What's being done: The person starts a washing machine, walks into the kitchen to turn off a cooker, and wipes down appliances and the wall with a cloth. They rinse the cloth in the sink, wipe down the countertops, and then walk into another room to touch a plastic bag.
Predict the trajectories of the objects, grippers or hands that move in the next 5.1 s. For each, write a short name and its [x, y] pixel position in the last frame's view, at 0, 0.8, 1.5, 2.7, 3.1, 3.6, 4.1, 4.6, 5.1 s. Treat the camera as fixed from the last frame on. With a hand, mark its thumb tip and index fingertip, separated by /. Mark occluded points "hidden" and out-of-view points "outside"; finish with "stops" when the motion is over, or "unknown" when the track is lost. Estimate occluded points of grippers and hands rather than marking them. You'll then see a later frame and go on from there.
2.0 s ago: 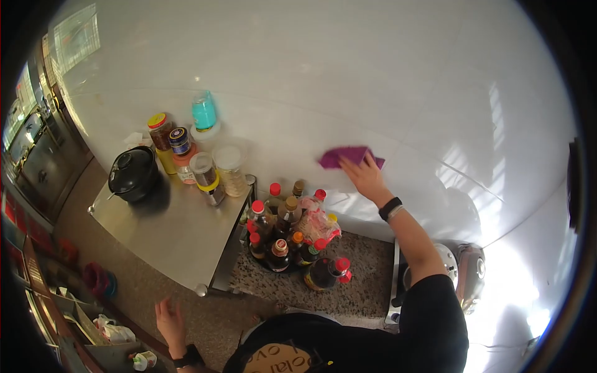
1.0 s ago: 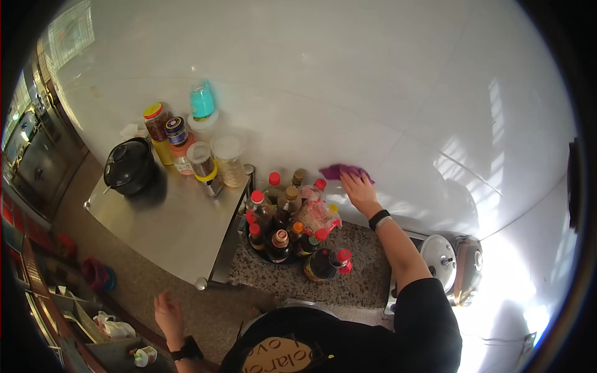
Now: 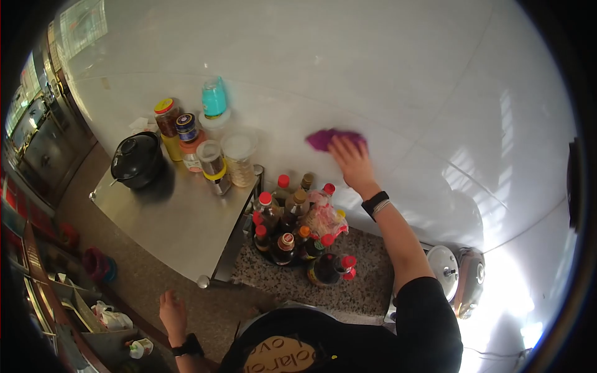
purple cleaning cloth: [336, 141] [453, 171] [367, 214] [389, 223] [434, 189] [172, 309] [84, 368] [83, 354] outside
left hand: [180, 302]/[173, 292] [182, 302]/[173, 294] [187, 299]/[181, 289] [191, 305]/[185, 295] [199, 299]/[193, 291] [166, 343]/[158, 338] outside outside outside
right hand: [344, 163]/[333, 146] [441, 177]/[457, 165] [355, 218]/[365, 214] [386, 222]/[387, 221] [409, 197]/[415, 182] [190, 326]/[162, 298] unknown

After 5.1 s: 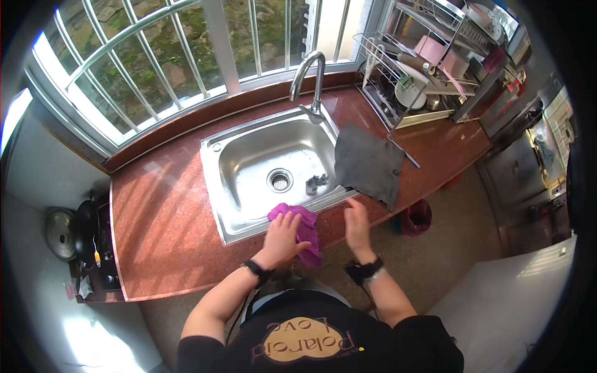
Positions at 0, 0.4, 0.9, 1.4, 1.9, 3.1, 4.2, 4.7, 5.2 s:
purple cleaning cloth: [298, 228] [343, 203] [226, 238] [191, 190] [224, 214] [219, 135] [209, 151] [216, 234] [177, 243]
left hand: [306, 239]/[300, 217] [355, 212]/[352, 188] [236, 256]/[233, 235] [212, 192]/[197, 176] [241, 227]/[235, 213] [229, 129]/[222, 121] [223, 162]/[217, 146] [220, 246]/[223, 234] [197, 252]/[181, 235]
right hand: [347, 211]/[349, 199] [361, 246]/[367, 235] [324, 233]/[328, 221] [322, 244]/[328, 232] [323, 247]/[330, 234] [324, 233]/[339, 223] stops

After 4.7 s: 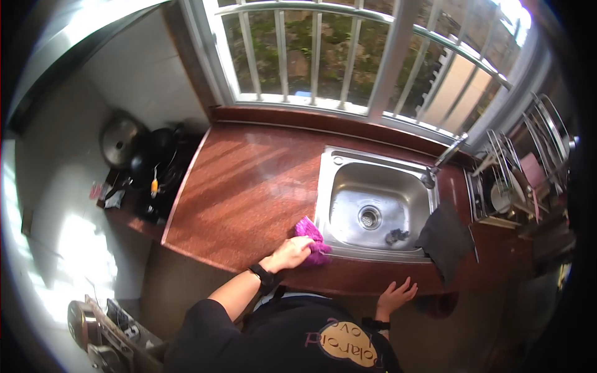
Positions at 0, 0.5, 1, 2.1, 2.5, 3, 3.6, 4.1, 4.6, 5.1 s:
purple cleaning cloth: [311, 240] [267, 227] [293, 191] [318, 191] [317, 244] [378, 265] [394, 268] [367, 263] [350, 241] [348, 256]
left hand: [309, 252]/[316, 243] [281, 245]/[274, 222] [309, 209]/[309, 195] [325, 213]/[333, 197] [311, 271]/[328, 263] [374, 288]/[390, 282] [387, 280]/[402, 282] [358, 252]/[362, 232] [352, 279]/[379, 267] [347, 276]/[359, 259]
right hand: [395, 283]/[410, 278] [396, 283]/[410, 278] [395, 284]/[410, 278] [395, 286]/[412, 281] [395, 285]/[413, 281] [412, 305]/[425, 300] [421, 343]/[427, 340] [439, 322]/[444, 318] [434, 303]/[439, 297] [434, 318]/[440, 313]

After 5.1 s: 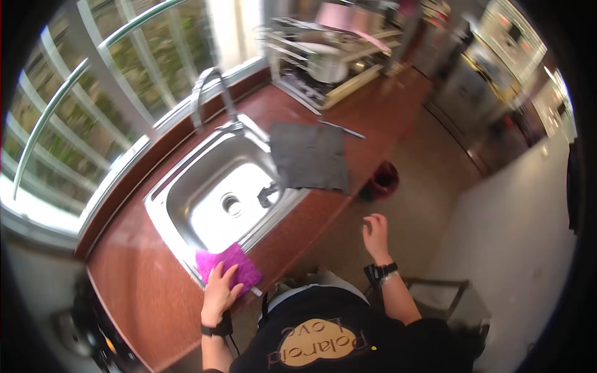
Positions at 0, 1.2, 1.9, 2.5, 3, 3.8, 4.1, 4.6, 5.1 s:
left hand: [240, 286]/[233, 265] [405, 186]/[408, 173] [413, 149]/[412, 139] [428, 161]/[423, 150] [423, 156]/[419, 149] [442, 142]/[438, 143] [454, 130]/[450, 130] [476, 121]/[474, 121] [494, 138]/[491, 138]
right hand: [366, 227]/[366, 219] [408, 262]/[405, 264] [433, 204]/[430, 205] [437, 188]/[435, 190] [448, 192]/[445, 195] [471, 198]/[469, 203] [476, 174]/[473, 177] [487, 158]/[486, 160] [505, 166]/[503, 168]

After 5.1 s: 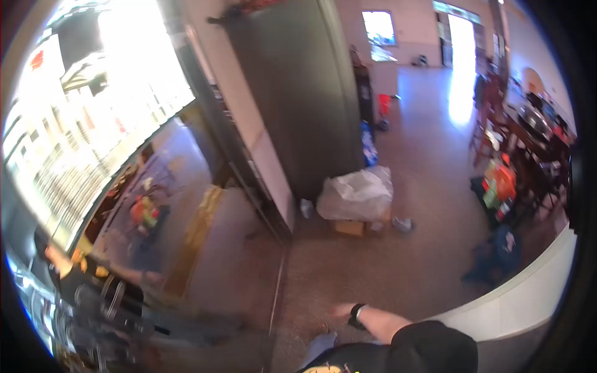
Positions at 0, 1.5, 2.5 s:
left hand: [282, 368]/[281, 367] [380, 182]/[378, 184] [400, 230]/[398, 234]
right hand: [337, 312]/[337, 309] [448, 217]/[447, 219] [377, 190]/[382, 193]

